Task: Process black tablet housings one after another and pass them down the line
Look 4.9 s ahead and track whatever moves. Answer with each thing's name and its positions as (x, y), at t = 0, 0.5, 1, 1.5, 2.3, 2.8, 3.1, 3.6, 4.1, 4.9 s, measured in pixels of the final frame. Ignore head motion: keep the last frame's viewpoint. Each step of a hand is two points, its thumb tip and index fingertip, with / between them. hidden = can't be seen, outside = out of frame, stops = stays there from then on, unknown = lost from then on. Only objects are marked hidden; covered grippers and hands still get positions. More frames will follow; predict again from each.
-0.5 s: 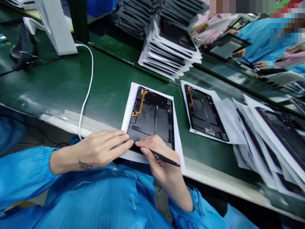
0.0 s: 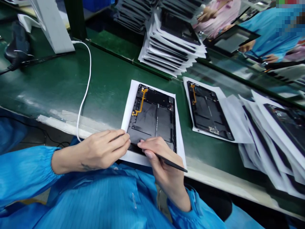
black pry tool: (167, 162) (163, 162) (184, 174) (181, 167) (186, 178) (173, 196) (187, 193) (183, 171) (167, 199) (183, 183)
left hand: (124, 149)/(129, 142) (122, 148)/(129, 142) (127, 145)/(129, 144) (133, 148)/(138, 144) (134, 149)/(140, 144) (135, 150)/(139, 145) (134, 149)/(141, 145) (133, 148)/(141, 145) (137, 150)/(143, 145) (106, 138)/(123, 137)
right hand: (145, 149)/(137, 149) (139, 150)/(134, 150) (160, 157)/(152, 157) (158, 153)/(150, 153) (162, 158)/(152, 157) (151, 169)/(142, 160) (159, 164)/(151, 162) (159, 157)/(152, 156) (152, 168)/(145, 163) (169, 168)/(169, 168)

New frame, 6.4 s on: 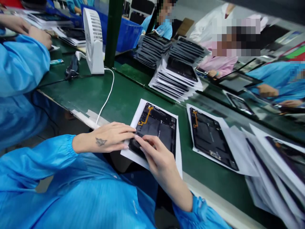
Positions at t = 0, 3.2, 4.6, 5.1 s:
black tablet housing on white sheet: (155, 131) (194, 52) (186, 64) (186, 64)
black tablet housing on white sheet: (212, 138) (212, 138) (213, 127) (207, 127)
left hand: (127, 147)/(137, 137) (204, 37)/(198, 31) (206, 139)/(203, 139) (189, 139)/(188, 135)
right hand: (145, 148)/(134, 136) (166, 141)/(161, 136) (208, 153)/(212, 146) (202, 152)/(203, 143)

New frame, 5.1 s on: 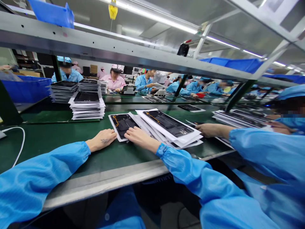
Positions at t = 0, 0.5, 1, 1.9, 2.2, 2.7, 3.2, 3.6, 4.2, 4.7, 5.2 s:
black tablet housing on white sheet: (124, 125) (123, 124) (113, 128) (89, 158) stops
black pry tool: hidden hidden hidden (89, 202) (87, 205) (87, 190) (69, 193) (68, 195) (62, 213) (62, 210) hidden
left hand: (117, 140)/(115, 138) (115, 132)/(114, 131) (109, 122)/(109, 123) (49, 194)/(53, 192) (56, 199)/(57, 196) (58, 186)/(59, 189) (51, 181)/(56, 178) (54, 182)/(57, 181) (52, 189)/(54, 188) (45, 198)/(54, 192) (56, 194)/(63, 168)
right hand: (128, 143)/(125, 137) (123, 141)/(121, 136) (111, 143)/(110, 144) (75, 199)/(62, 200) (77, 198)/(63, 195) (82, 183)/(67, 180) (68, 181)/(61, 190) (69, 180)/(62, 190) (66, 189)/(57, 192) (57, 198)/(57, 191) (75, 181)/(62, 181)

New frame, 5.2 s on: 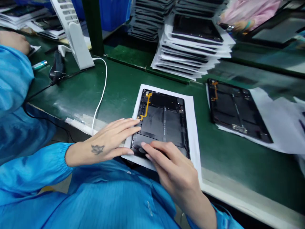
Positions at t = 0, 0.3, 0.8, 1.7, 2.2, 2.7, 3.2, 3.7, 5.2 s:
black pry tool: hidden hidden hidden hidden hidden (165, 204) (159, 202) (191, 202) (189, 194)
left hand: (131, 151)/(140, 130) (135, 156)/(143, 134) (135, 155)/(142, 133) (135, 155)/(143, 135) (123, 148)/(132, 138) (126, 152)/(134, 148) (126, 151)/(135, 146) (130, 153)/(141, 149) (146, 160)/(148, 151)
right hand: (152, 154)/(142, 147) (148, 152)/(136, 144) (145, 154)/(133, 147) (135, 158)/(135, 157) (162, 162)/(164, 147) (143, 171)/(140, 164) (147, 171)/(142, 164) (160, 168)/(153, 162) (162, 168)/(154, 165)

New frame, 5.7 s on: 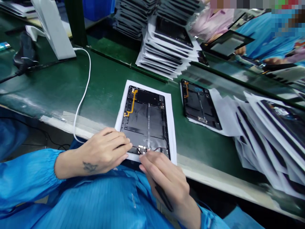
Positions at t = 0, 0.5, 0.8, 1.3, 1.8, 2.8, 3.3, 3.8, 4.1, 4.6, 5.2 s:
black tablet housing on white sheet: (145, 122) (147, 119) (150, 96) (186, 7) (180, 22) stops
black tablet housing: (200, 104) (200, 104) (200, 104) (200, 104) (199, 100) (213, 86) (209, 88) (212, 87) (184, 101) (151, 115) (151, 118)
white protective sheet: (223, 114) (223, 114) (223, 114) (223, 114) (223, 114) (210, 104) (216, 106) (213, 102) (240, 122) (173, 134) (169, 134)
black pry tool: (161, 194) (186, 166) (205, 176) (172, 124) hidden hidden hidden hidden (190, 140) (147, 158) (142, 165)
left hand: (126, 151)/(133, 148) (131, 109)/(130, 98) (153, 70)/(148, 75) outside (168, 63)/(190, 59) (193, 118)/(193, 111) (178, 119)/(174, 118) (211, 102)/(203, 101) (199, 110)/(181, 110) (129, 131)/(118, 132) (124, 137)/(124, 126)
right hand: (144, 165)/(136, 161) (164, 151)/(156, 151) (177, 160)/(171, 162) (165, 119)/(155, 123) (210, 113)/(197, 108) (235, 107)/(241, 99) (222, 108)/(231, 100) (213, 109)/(222, 101) (199, 127)/(192, 126) (148, 144)/(147, 142) (141, 145)/(138, 144)

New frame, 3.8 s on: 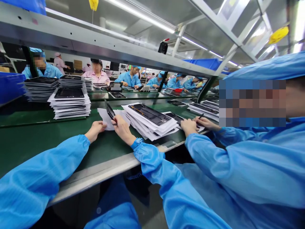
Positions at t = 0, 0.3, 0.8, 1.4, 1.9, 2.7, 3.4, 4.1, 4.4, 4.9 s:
black tablet housing: (111, 111) (98, 125) (80, 147) (77, 149) (83, 143) (84, 144) (78, 151) (68, 151) stops
white protective sheet: (109, 119) (109, 124) (84, 150) (78, 152) (71, 154) (72, 157) (77, 164) (64, 153) stops
black pry tool: hidden (103, 146) (78, 184) (69, 194) (75, 181) (74, 180) (71, 197) (76, 172) (77, 168) (50, 201)
left hand: (108, 119)/(108, 120) (91, 128)/(86, 133) (51, 173)/(45, 183) (41, 181)/(45, 172) (44, 187)/(47, 159) (42, 163)/(52, 147) (67, 130)/(67, 128) (41, 178)/(40, 185) (44, 174)/(38, 184) (41, 184)/(47, 174)
right hand: (109, 122)/(111, 117) (100, 136)/(99, 137) (74, 171)/(73, 170) (63, 177)/(62, 177) (75, 165)/(68, 169) (76, 163)/(70, 169) (69, 176)/(67, 180) (70, 174)/(61, 171) (71, 164)/(63, 165) (53, 179)/(44, 190)

